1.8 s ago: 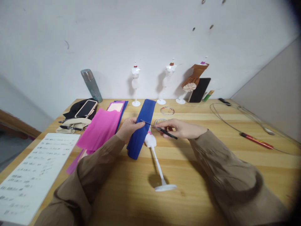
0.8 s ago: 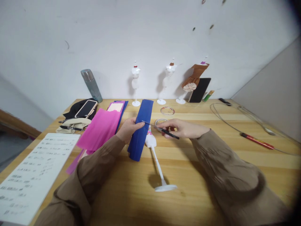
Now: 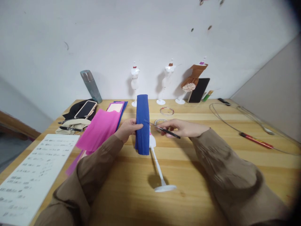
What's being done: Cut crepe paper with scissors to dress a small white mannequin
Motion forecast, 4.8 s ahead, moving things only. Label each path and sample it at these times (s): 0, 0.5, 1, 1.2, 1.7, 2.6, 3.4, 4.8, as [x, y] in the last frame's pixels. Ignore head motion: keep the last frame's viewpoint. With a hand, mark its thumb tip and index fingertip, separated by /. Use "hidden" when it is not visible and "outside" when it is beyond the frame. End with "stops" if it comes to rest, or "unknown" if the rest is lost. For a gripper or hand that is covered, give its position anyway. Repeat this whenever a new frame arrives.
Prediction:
blue crepe paper strip: [142, 125] [144, 123] [146, 122] [144, 121] [144, 122] [145, 123] [139, 124] [137, 122]
left hand: [148, 126]/[147, 127] [148, 125]/[147, 127] [148, 127]/[148, 129] [147, 125]/[146, 129] [147, 125]/[146, 129] [149, 129]/[146, 132] [144, 122]/[143, 126] [138, 129]/[142, 123]

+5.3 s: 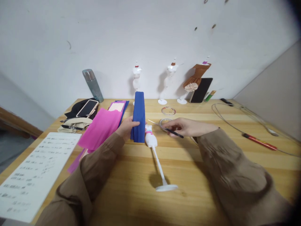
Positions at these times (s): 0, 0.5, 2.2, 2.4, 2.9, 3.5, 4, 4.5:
blue crepe paper strip: [139, 118] [138, 124] [144, 127] [143, 131] [142, 132] stops
left hand: [143, 123]/[143, 119] [140, 128]/[143, 124] [149, 130]/[149, 129] [150, 128]/[150, 129] [149, 126]/[150, 128] stops
right hand: [167, 136]/[162, 135] [164, 134]/[165, 132] [166, 135]/[158, 129] [165, 136]/[156, 131] stops

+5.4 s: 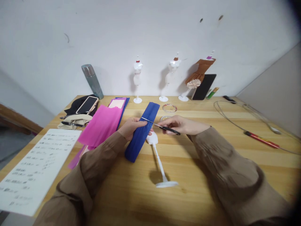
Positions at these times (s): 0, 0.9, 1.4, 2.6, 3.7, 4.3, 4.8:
blue crepe paper strip: [142, 132] [141, 133] [140, 133] [143, 135] [141, 139] stops
left hand: [150, 122]/[151, 126] [150, 123]/[150, 126] [151, 121]/[150, 125] [150, 123]/[152, 127] [151, 125]/[153, 129] [152, 127]/[155, 130] [152, 127]/[155, 131]

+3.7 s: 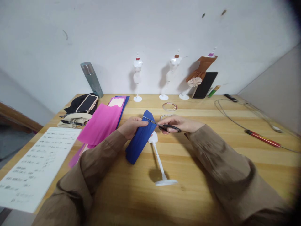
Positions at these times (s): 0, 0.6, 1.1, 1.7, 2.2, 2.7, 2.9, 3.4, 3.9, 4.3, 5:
blue crepe paper strip: [141, 137] [141, 140] [141, 139] [139, 141] [139, 141] [139, 142] [139, 142] [134, 136] [130, 125] [128, 136] [104, 124]
black-handled scissors: [163, 126] [162, 127] [162, 127] [161, 127] [161, 128] [161, 128] [162, 128] [162, 119] [167, 127] [164, 128] [165, 130]
magenta crepe paper sheet: [102, 124] [102, 124] [102, 124] [102, 124] [102, 124] [102, 124] [102, 124] [102, 124] [102, 124] [102, 124] [107, 133]
small blue crepe paper piece: hidden hidden hidden hidden hidden hidden hidden [147, 119] [139, 123] stops
left hand: [151, 123]/[152, 128] [152, 125]/[154, 128] [152, 125]/[154, 129] [149, 125]/[152, 129] [149, 127]/[153, 130] [150, 127]/[154, 130] [151, 128]/[154, 130] [142, 117]/[144, 121] [131, 106]/[134, 107] [136, 124]/[138, 126] [111, 111]/[113, 107]
right hand: [167, 131]/[155, 129] [166, 133]/[155, 129] [165, 133]/[154, 129] [164, 133]/[154, 129] [166, 133]/[155, 130] [166, 133]/[155, 130] [166, 133]/[156, 131] [163, 126]/[157, 121] [167, 129]/[170, 128] [165, 131]/[169, 132] [166, 131]/[167, 132]

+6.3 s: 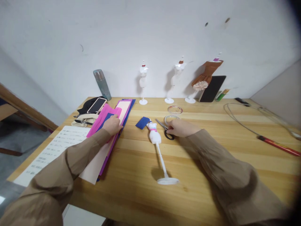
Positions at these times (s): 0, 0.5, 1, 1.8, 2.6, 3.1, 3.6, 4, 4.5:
pale pink crepe paper sheet: [104, 149] [103, 141] [103, 138] [99, 138] [142, 139] [142, 144] [129, 152] [126, 151] [131, 161]
magenta crepe paper sheet: [100, 122] [103, 115] [118, 116] stops
left hand: [122, 126]/[119, 127] [119, 123]/[112, 124] [113, 114]/[107, 117] [111, 109]/[104, 111] [155, 131]/[148, 128] [152, 127]/[150, 127] [143, 130]/[144, 126] [138, 124]/[138, 121] [148, 140]/[148, 137]
right hand: [168, 131]/[171, 133] [168, 131]/[171, 133] [168, 130]/[170, 132] [169, 131]/[171, 133] [156, 121]/[155, 116] [156, 121]/[155, 120] [157, 121]/[157, 123] [152, 145]/[159, 143] [152, 133]/[154, 136]

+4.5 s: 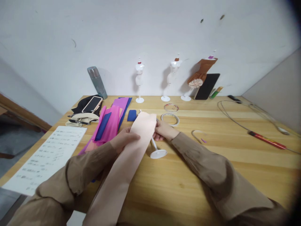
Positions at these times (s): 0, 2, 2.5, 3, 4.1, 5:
black-handled scissors: [164, 131] [164, 131] [164, 131] [163, 127] [163, 108] [161, 111]
small white mannequin with pink band: [153, 142] [147, 135] stops
pale pink crepe paper sheet: [127, 161] [133, 161] [128, 153] [123, 142] [94, 116] [112, 131]
right hand: [149, 131]/[151, 134] [144, 140]/[145, 139] [149, 126]/[154, 131] [167, 131]/[163, 126] [166, 115]/[162, 109] [170, 109]/[155, 112]

